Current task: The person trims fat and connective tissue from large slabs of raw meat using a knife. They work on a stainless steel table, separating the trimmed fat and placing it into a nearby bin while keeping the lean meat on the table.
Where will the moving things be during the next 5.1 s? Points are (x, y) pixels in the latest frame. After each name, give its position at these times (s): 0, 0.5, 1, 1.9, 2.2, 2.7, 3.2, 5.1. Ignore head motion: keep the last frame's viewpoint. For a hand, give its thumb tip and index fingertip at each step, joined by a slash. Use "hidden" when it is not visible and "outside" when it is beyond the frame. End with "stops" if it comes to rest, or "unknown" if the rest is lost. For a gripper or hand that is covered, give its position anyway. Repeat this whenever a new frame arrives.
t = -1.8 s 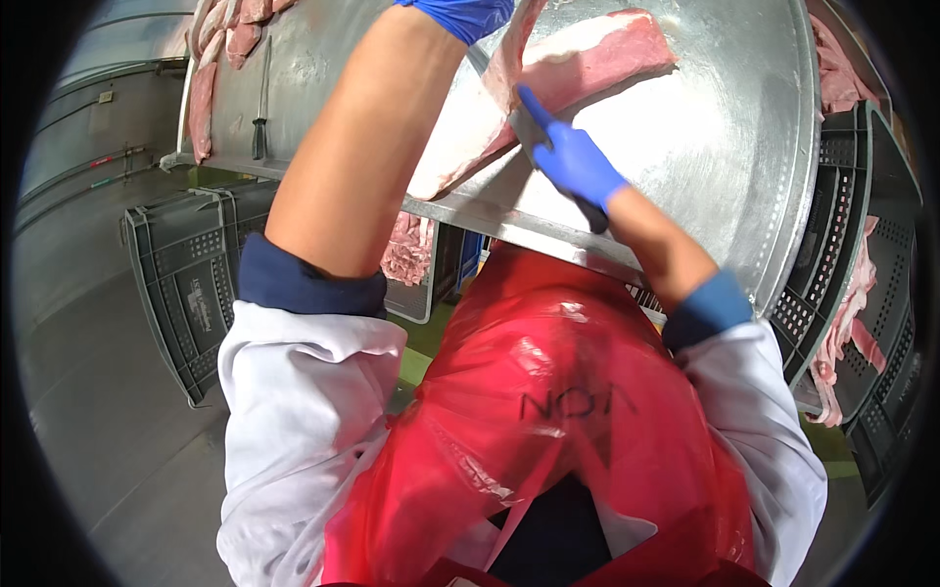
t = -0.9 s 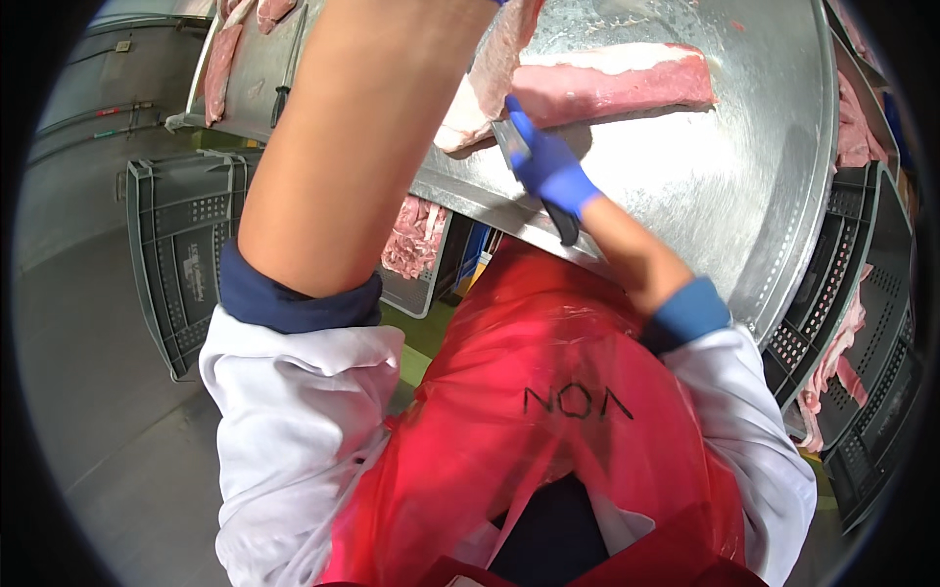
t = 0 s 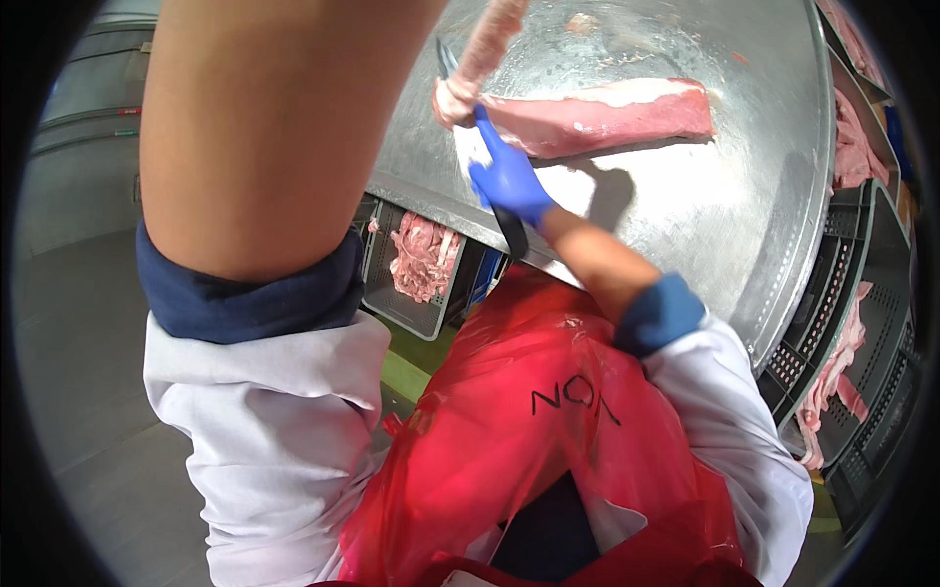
large black-handled knife: (479, 147) (493, 161) (700, 243) (516, 132) (550, 160) (547, 90) (522, 126) (693, 176)
right hand: (473, 169)/(481, 110) (510, 200)/(499, 124) (690, 235)/(724, 200) (544, 157)/(520, 113) (580, 168)/(538, 139) (553, 112)/(542, 62) (543, 145)/(520, 103) (686, 184)/(705, 149)

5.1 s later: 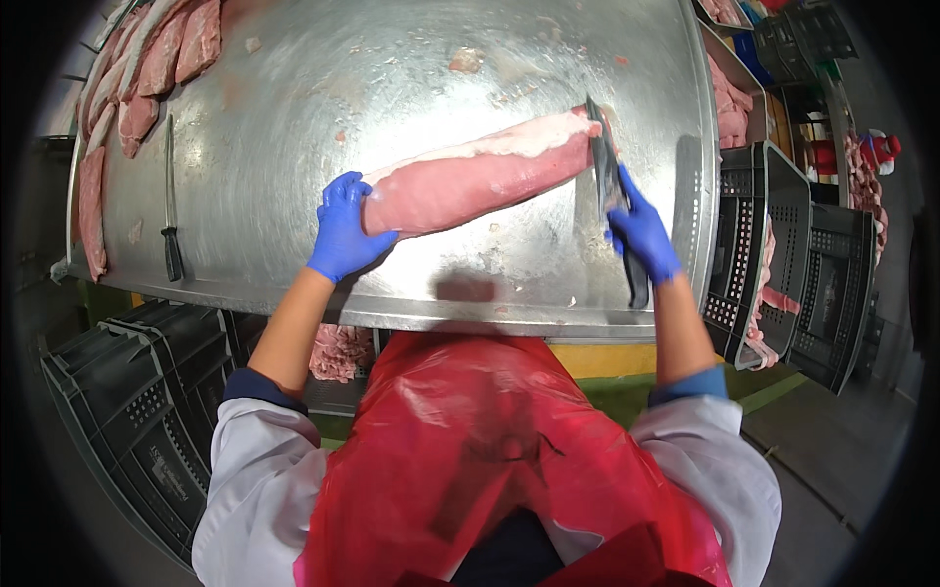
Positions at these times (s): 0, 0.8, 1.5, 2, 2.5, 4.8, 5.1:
large black-handled knife: (613, 198) (608, 145) (579, 196) (540, 171) (536, 243) (348, 261) (456, 286)
long pink pork loin: (477, 176) (513, 171) (462, 172) stops
long thin strip of fat: hidden hidden (535, 104) (531, 102) (505, 106) hidden (813, 444)
left hand: (392, 231)/(367, 189) (563, 105)/(544, 102) (541, 91)/(532, 95) (545, 80)/(538, 82) (527, 48)/(520, 54) unknown
right hand: (610, 209)/(617, 168) (605, 152)/(622, 120) (587, 203)/(569, 156) (552, 184)/(533, 138) (551, 245)/(536, 192) (371, 271)/(336, 230) (490, 306)/(451, 254)

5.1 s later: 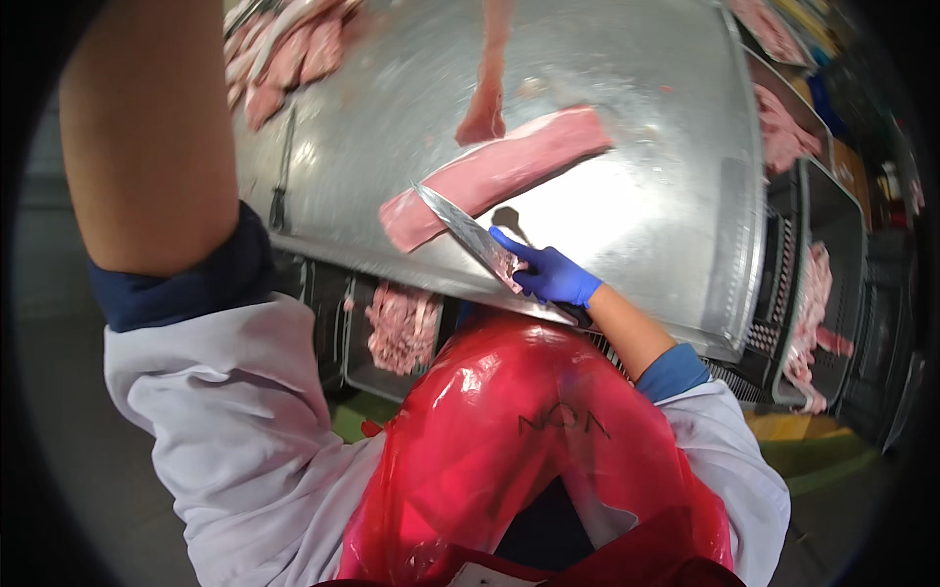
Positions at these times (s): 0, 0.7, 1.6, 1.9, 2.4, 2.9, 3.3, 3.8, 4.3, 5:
large black-handled knife: (496, 257) (672, 310) (545, 130) (546, 158) (591, 135) (588, 214) (641, 195) (560, 191) (539, 173) (516, 189)
short sliver of fat: hidden hidden hidden hidden hidden hidden hidden (531, 126) (522, 125) (476, 138)
right hand: (524, 279)/(496, 230) (667, 327)/(686, 284) (554, 143)/(542, 102) (550, 170)/(545, 131) (585, 144)/(592, 108) (588, 229)/(593, 183) (639, 224)/(652, 173) (560, 196)/(560, 160) (545, 183)/(542, 146) (535, 209)/(518, 170)

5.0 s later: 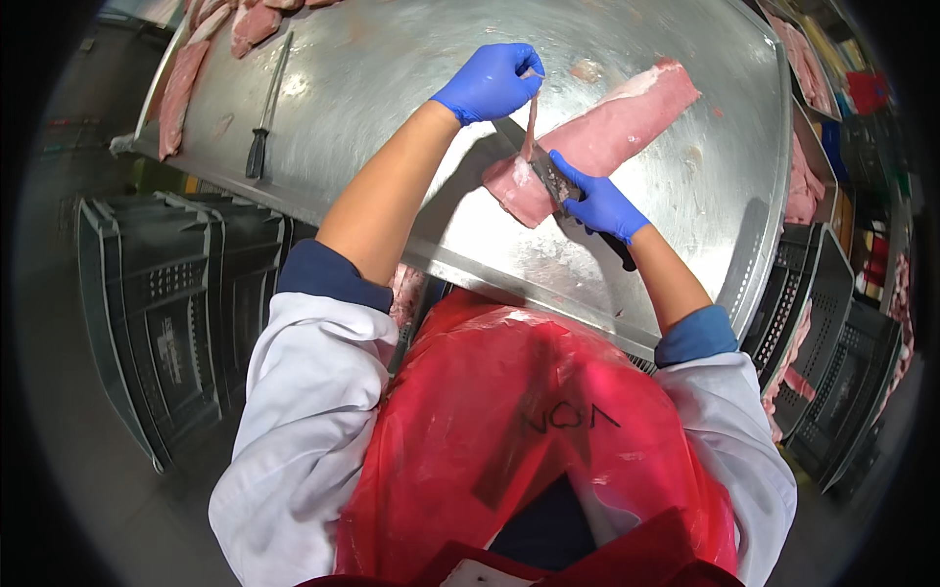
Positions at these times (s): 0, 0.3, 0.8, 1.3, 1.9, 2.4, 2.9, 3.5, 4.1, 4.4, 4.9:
large black-handled knife: (555, 182) (561, 224) (676, 125) (684, 100) (673, 118) (730, 172) (630, 110) (639, 149) (638, 198) (618, 198) (598, 264)
long pink pork loin: (595, 144) (595, 144) (595, 144) (595, 144) (604, 147) (612, 169) (595, 177) stops
short sliver of fat: (532, 120) (510, 154) (360, 279) hidden hidden hidden hidden hidden hidden hidden hidden
broad flap of fatty meat: hidden hidden hidden hidden hidden hidden hidden (618, 115) (616, 110) (630, 109) (651, 91)
left hand: (535, 79)/(534, 81) (502, 123)/(498, 121) (310, 308)/(313, 312) (473, 224)/(467, 190) (554, 214)/(549, 174) (634, 95)/(610, 97) (607, 94)/(599, 104) (631, 85)/(610, 103) (628, 87)/(619, 92) (650, 89)/(642, 91) (655, 61)/(654, 51)
right hand: (573, 210)/(559, 161) (576, 235)/(558, 194) (678, 140)/(683, 99) (690, 112)/(680, 74) (675, 127)/(673, 93) (722, 192)/(741, 148) (635, 125)/(640, 87) (642, 164)/(637, 121) (642, 210)/(636, 162) (623, 204)/(615, 157) (610, 273)/(594, 221)

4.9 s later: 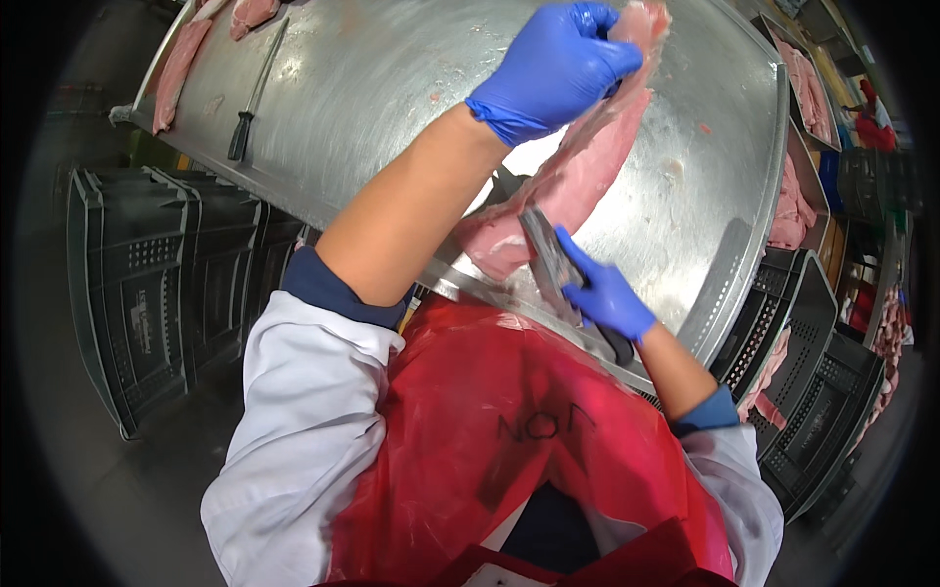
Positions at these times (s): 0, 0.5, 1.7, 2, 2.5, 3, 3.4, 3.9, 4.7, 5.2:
large black-handled knife: (558, 273) (453, 233) (655, 109) (671, 162) (714, 195) (657, 151) (641, 165) (648, 153) (673, 178) (656, 228)
long pink pork loin: (566, 194) (566, 194) (602, 193) (603, 191) (603, 211) (592, 217) stops
broad flap of fatty meat: (617, 95) (320, 119) hidden hidden hidden hidden hidden hidden hidden hidden
small scrap of membrane: hidden hidden hidden hidden hidden hidden hidden (649, 132) (676, 166) (679, 164)
left hand: (623, 64)/(625, 54) (99, 166)/(105, 138) (573, 246)/(559, 210) (575, 244)/(561, 211) (647, 136)/(616, 129) (624, 135)/(623, 139) (623, 134)/(615, 141) (652, 122)/(643, 127) (710, 150)/(694, 151) (716, 143)/(703, 145)
right hand: (569, 284)/(558, 229) (461, 248)/(447, 198) (651, 116)/(659, 78) (677, 174)/(664, 130) (708, 211)/(727, 172) (655, 164)/(672, 130) (647, 179)/(648, 137) (649, 165)/(658, 124) (667, 174)/(674, 144) (657, 238)/(655, 190)

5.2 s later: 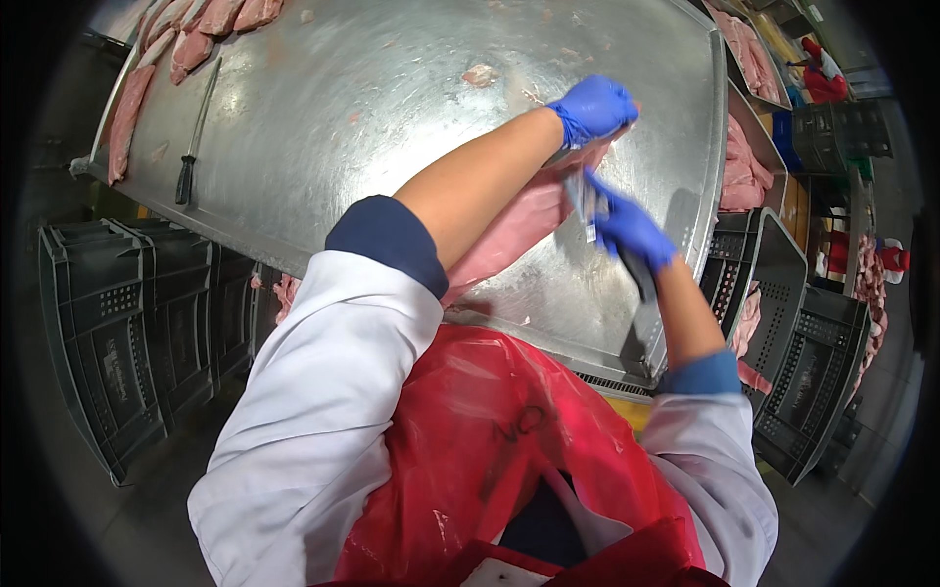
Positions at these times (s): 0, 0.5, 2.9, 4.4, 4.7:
large black-handled knife: (590, 213) (601, 253) (586, 264) (566, 167) (564, 167)
small scrap of membrane: (602, 144) (313, 237) hidden hidden hidden
left hand: (639, 115)/(625, 120) (269, 264)/(265, 269) (321, 173)/(322, 166) outside outside
right hand: (593, 223)/(585, 175) (598, 279)/(611, 230) (581, 290)/(601, 252) (531, 182)/(579, 171) (531, 176)/(576, 171)

